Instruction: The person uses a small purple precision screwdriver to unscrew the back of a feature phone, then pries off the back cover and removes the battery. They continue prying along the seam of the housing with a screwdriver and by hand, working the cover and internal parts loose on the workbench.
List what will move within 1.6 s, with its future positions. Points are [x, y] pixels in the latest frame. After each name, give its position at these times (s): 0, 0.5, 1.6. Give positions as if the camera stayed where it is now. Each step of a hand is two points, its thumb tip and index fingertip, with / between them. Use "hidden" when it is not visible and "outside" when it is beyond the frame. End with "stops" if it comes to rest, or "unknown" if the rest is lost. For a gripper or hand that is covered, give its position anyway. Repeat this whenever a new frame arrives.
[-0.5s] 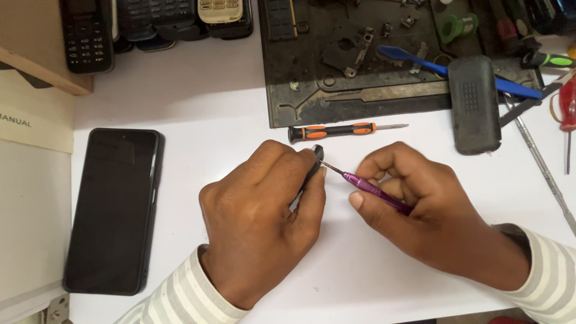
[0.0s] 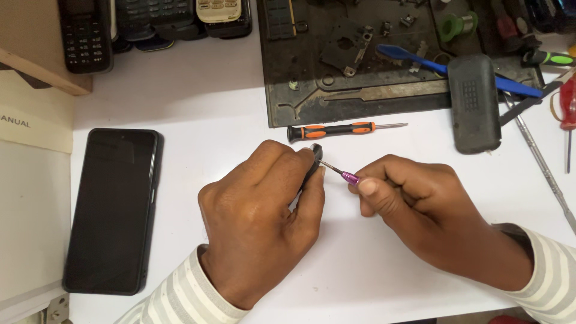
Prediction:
purple precision screwdriver: [355, 180] [360, 171] [403, 143]
dark gray feature phone: [307, 176] [297, 166] [338, 176]
left hand: [316, 172]/[311, 163] [316, 161]/[301, 145] [343, 180]/[342, 161]
right hand: [366, 189]/[363, 201] [372, 184]/[366, 184] [399, 158]/[382, 150]

